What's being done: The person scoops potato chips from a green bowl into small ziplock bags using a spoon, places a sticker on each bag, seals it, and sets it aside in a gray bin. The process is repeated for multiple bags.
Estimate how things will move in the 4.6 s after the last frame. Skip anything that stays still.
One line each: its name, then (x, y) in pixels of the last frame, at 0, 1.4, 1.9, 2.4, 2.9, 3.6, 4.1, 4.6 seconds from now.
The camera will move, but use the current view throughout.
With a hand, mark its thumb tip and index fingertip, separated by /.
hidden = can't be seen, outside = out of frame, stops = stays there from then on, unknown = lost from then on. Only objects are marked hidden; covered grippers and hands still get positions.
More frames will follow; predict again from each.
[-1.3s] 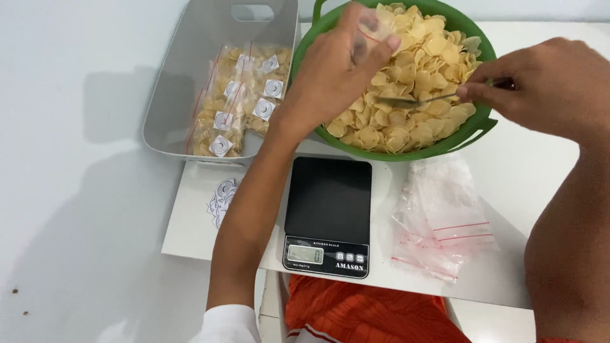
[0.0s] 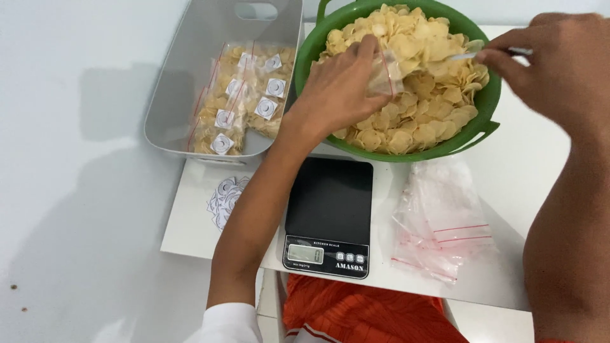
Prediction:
metal spoon: (465, 56) (433, 89) (427, 81) (444, 55) (438, 59) (428, 115) (433, 73) (470, 51)
small clear ziplock bag: (379, 76) (369, 44) (373, 50) (372, 62) (381, 66) (366, 43) (370, 49) (380, 67)
left hand: (391, 100)/(376, 55) (393, 45)/(370, 32) (393, 58)/(370, 33) (393, 77)/(367, 50) (408, 80)/(379, 51) (391, 44)/(370, 41) (394, 55)/(369, 45) (400, 86)/(377, 62)
right hand: (476, 51)/(486, 46) (450, 89)/(438, 85) (443, 82)/(431, 72) (459, 61)/(463, 43) (466, 61)/(461, 45) (451, 106)/(454, 122) (444, 73)/(446, 70) (494, 46)/(500, 46)

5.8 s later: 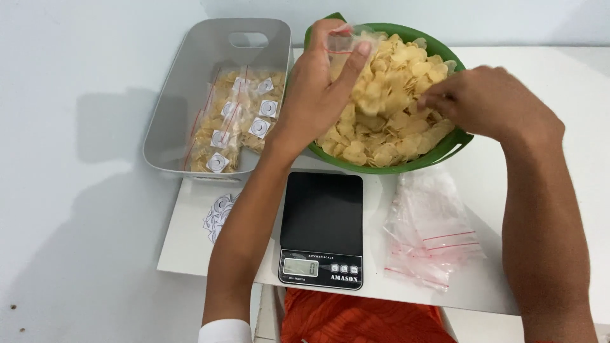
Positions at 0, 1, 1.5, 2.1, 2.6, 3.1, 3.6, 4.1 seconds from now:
metal spoon: (417, 101) (427, 83) (455, 66) (413, 93) (447, 71) (426, 73) (433, 43) (443, 76)
small clear ziplock bag: (348, 55) (373, 90) (348, 62) (354, 75) (368, 87) (365, 86) (357, 73) (336, 48)
left hand: (362, 48)/(349, 28) (388, 110)/(371, 73) (364, 54)/(350, 50) (367, 94)/(353, 56) (376, 106)/(367, 67) (380, 103)/(364, 57) (382, 81)/(359, 42) (354, 41)/(329, 2)
right hand: (430, 101)/(422, 107) (451, 81)/(455, 73) (486, 66)/(491, 67) (435, 89)/(431, 89) (474, 66)/(481, 66) (459, 73)/(462, 69) (469, 49)/(463, 37) (476, 73)/(471, 77)

